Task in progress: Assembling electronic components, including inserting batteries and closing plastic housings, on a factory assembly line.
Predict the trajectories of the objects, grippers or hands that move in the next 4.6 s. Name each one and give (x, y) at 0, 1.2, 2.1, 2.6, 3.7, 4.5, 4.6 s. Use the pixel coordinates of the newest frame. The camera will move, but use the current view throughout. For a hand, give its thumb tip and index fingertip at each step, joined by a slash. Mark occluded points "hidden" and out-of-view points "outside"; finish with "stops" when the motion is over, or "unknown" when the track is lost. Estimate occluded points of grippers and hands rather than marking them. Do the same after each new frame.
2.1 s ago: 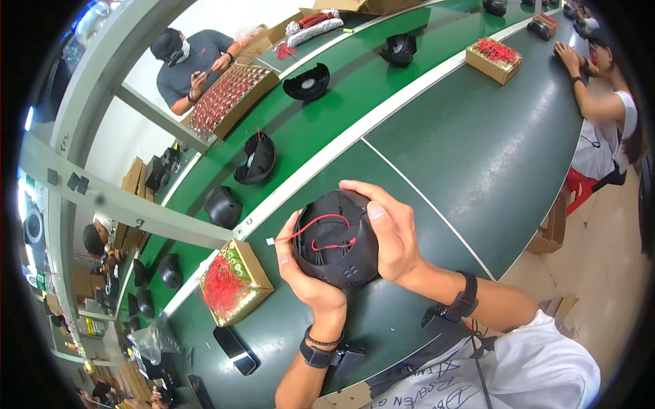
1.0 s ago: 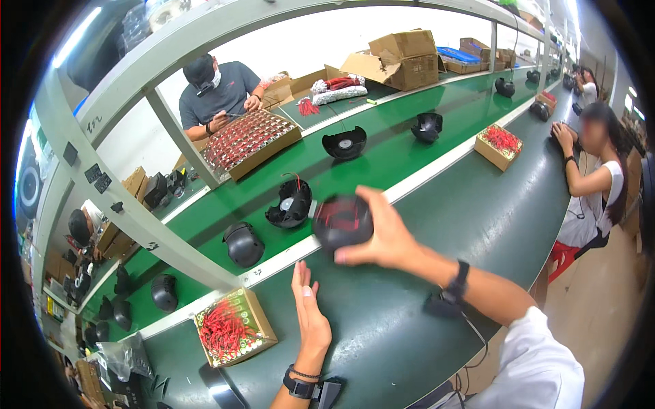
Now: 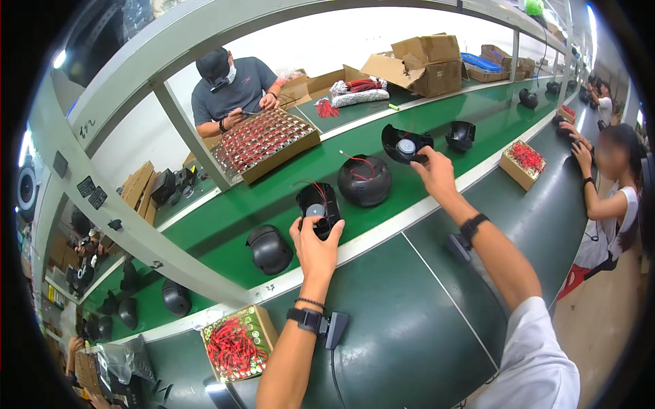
black half shell with speaker: (318, 209) outside (349, 368) (362, 370) (356, 353) (270, 229) (265, 222)
black half shell with speaker: (406, 144) (333, 250) stops
green battery with red lead: hidden hidden (406, 385) (438, 290) (338, 383) (261, 244) (257, 235)
green battery with red lead: hidden hidden (376, 331) (419, 241) (389, 235) (416, 191) (412, 190)
left hand: (340, 225)/(319, 215) outside/(288, 395) (352, 374)/(308, 317) (379, 376)/(312, 315) (377, 357)/(330, 320) (278, 234)/(227, 227) (276, 227)/(227, 225)
right hand: (413, 164)/(420, 154) (264, 295)/(260, 287) (411, 290)/(409, 269) (435, 246)/(431, 238) (368, 360)/(365, 352) (410, 195)/(412, 184) (409, 195)/(412, 185)

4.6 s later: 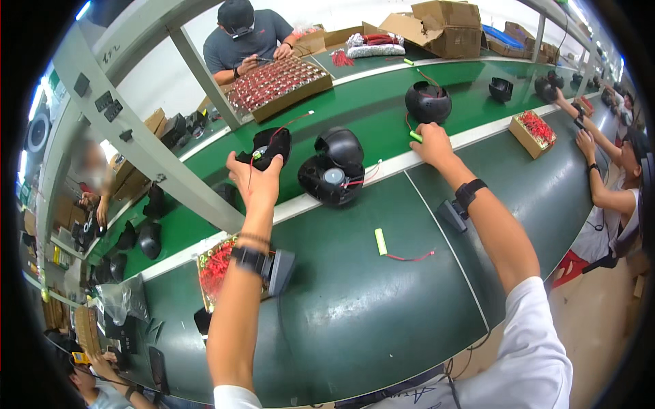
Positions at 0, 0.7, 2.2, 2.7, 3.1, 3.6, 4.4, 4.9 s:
black half shell with speaker: (266, 149) (303, 126) stops
black half shell with speaker: (332, 179) (337, 196) (350, 252) (390, 125) (412, 100) (431, 97) stops
black half shell with speaker: (155, 201) (155, 201) (155, 201) (155, 201) (155, 201) (155, 201) (157, 189) (159, 182)
green battery with red lead: (257, 155) (295, 139) stops
green battery with red lead: (416, 136) (399, 193) (340, 258) (377, 110) (400, 88) hidden hidden hidden
green battery with red lead: (381, 241) (381, 241) (381, 241) (381, 241) (381, 241) (392, 259) (403, 221) (395, 225)
left hand: (278, 159)/(229, 158) (324, 189)/(302, 170) (363, 270)/(322, 228) (369, 274)/(331, 226) (371, 271)/(356, 233) (365, 265)/(353, 234) (191, 197)/(185, 197) (167, 195)/(164, 193)
right hand: (413, 143)/(417, 134) (387, 205)/(386, 179) (362, 280)/(351, 257) (412, 128)/(407, 119) (426, 102)/(437, 101) (407, 258)/(395, 254) (406, 206)/(407, 206) (396, 212)/(401, 210)

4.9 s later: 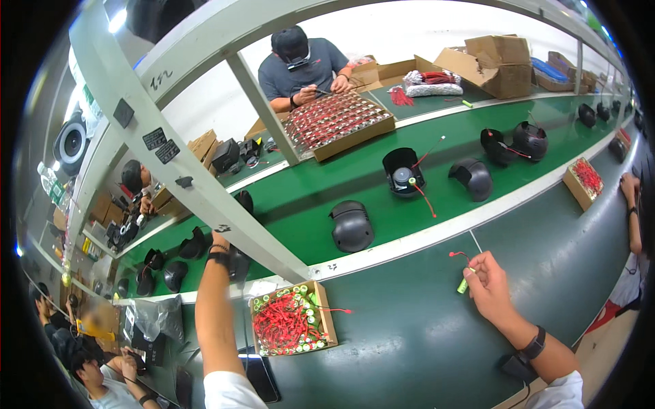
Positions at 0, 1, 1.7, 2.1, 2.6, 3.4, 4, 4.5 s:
black half shell with speaker: (241, 204) (447, 331) (438, 329) (436, 330) (433, 333) (431, 331) (429, 331) (434, 322)
green battery with red lead: (465, 283) (450, 333) (425, 338) (422, 339) (417, 342) (415, 343) (416, 340) (419, 327)
left hand: (246, 217)/(243, 214) (444, 352)/(414, 301) (434, 348)/(418, 298) (426, 343)/(424, 301) (402, 370)/(387, 317) (401, 352)/(400, 345) (415, 354)/(409, 353) (417, 343)/(415, 338)
right hand: (467, 269)/(471, 267) (446, 338)/(448, 320) (436, 352)/(429, 331) (443, 345)/(438, 298) (437, 351)/(437, 299) (435, 350)/(437, 299) (435, 350)/(439, 299) (432, 341)/(447, 287)

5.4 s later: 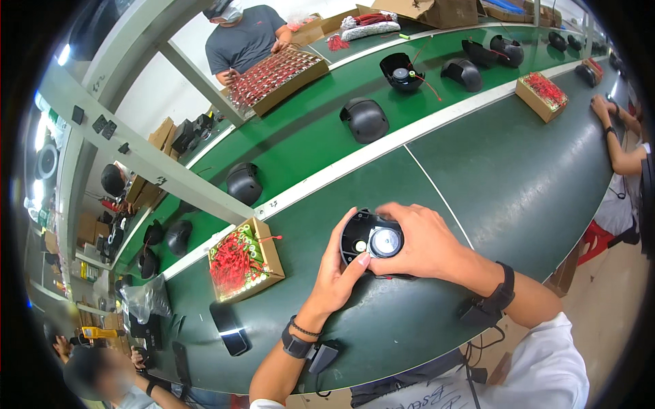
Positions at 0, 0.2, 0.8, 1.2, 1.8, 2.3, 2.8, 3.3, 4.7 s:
black half shell with speaker: (374, 243) (368, 245) (343, 234) (343, 235) (304, 235) (295, 260) (341, 263) (337, 261) (347, 267)
black domed cover shell: (244, 183) (244, 183) (244, 183) (244, 183) (244, 183) (244, 183) (275, 163) (378, 232) (375, 251)
green battery with red lead: (360, 246) (349, 246) (337, 250) (346, 255) (277, 238) (268, 237) (345, 236) (348, 236) hidden
left hand: (368, 255)/(354, 210) (359, 254)/(322, 213) (353, 253)/(295, 220) (364, 255)/(300, 226) (278, 243)/(271, 227) (257, 246)/(266, 227) (338, 240)/(327, 224) (342, 245)/(334, 215) (322, 235)/(358, 223)
right hand: (375, 264)/(386, 221) (377, 267)/(382, 198) (386, 241)/(378, 227) (385, 245)/(383, 237) (362, 300)/(348, 288) (375, 271)/(372, 270) (291, 181)/(264, 157) (394, 288)/(386, 199) (393, 316)/(367, 218)

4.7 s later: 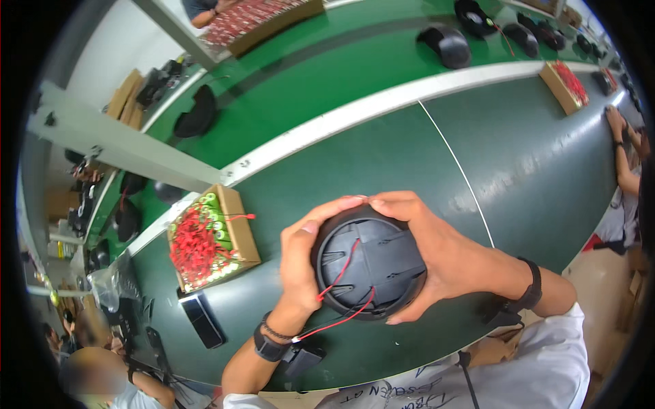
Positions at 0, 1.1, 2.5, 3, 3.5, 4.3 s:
black half shell with speaker: (343, 263) (310, 62) (339, 42) stops
black domed cover shell: (394, 261) (324, 56) (372, 39) stops
black half shell with speaker: (195, 112) (195, 112) (371, 207) (375, 188) (358, 209) (362, 222)
green battery with red lead: hidden hidden hidden (254, 329) (375, 288) (357, 251)
left hand: (310, 220)/(356, 201) (321, 221)/(316, 189) (387, 235)/(334, 190) (387, 245)/(367, 211) (380, 253)/(312, 185) (379, 258)/(326, 188)
right hand: (394, 318)/(377, 204) (303, 86)/(310, 5) (254, 231)/(267, 198) (256, 202)/(254, 231) (389, 279)/(368, 251) (374, 246)/(366, 224)

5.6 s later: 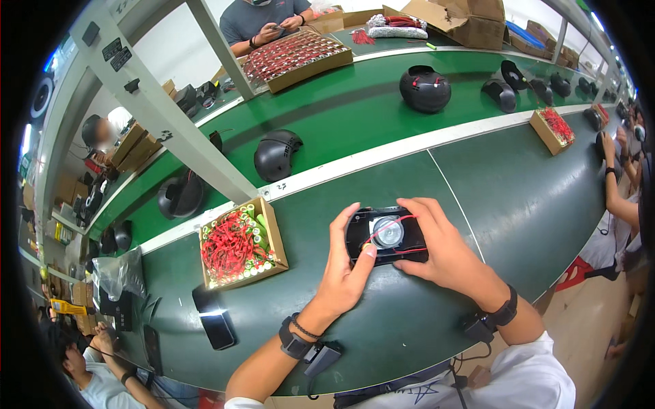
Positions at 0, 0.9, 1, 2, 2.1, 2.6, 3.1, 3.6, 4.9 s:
black half shell with speaker: (386, 235) (333, 103) (386, 102) stops
black half shell with speaker: (181, 194) (197, 195) (194, 201) (314, 309) (333, 307) (385, 263) (385, 267) (386, 263) (375, 262)
green battery with red lead: (367, 247) (322, 98) (370, 89) stops
green battery with red lead: hidden hidden hidden (249, 187) (265, 175) (381, 266) (372, 281) (370, 278) (363, 275)
left hand: (372, 245)/(355, 204) (202, 199)/(182, 192) (198, 204)/(178, 195) (306, 339)/(270, 295) (324, 336)/(288, 290) (386, 286)/(355, 231) (384, 294)/(355, 235) (379, 282)/(366, 232) (359, 290)/(353, 288)
right hand: (401, 264)/(401, 201) (349, 126)/(371, 94) (330, 136)/(344, 100) (264, 187)/(266, 182) (281, 180)/(284, 174) (390, 269)/(387, 250) (388, 300)/(377, 287) (400, 286)/(382, 234) (390, 290)/(386, 234)

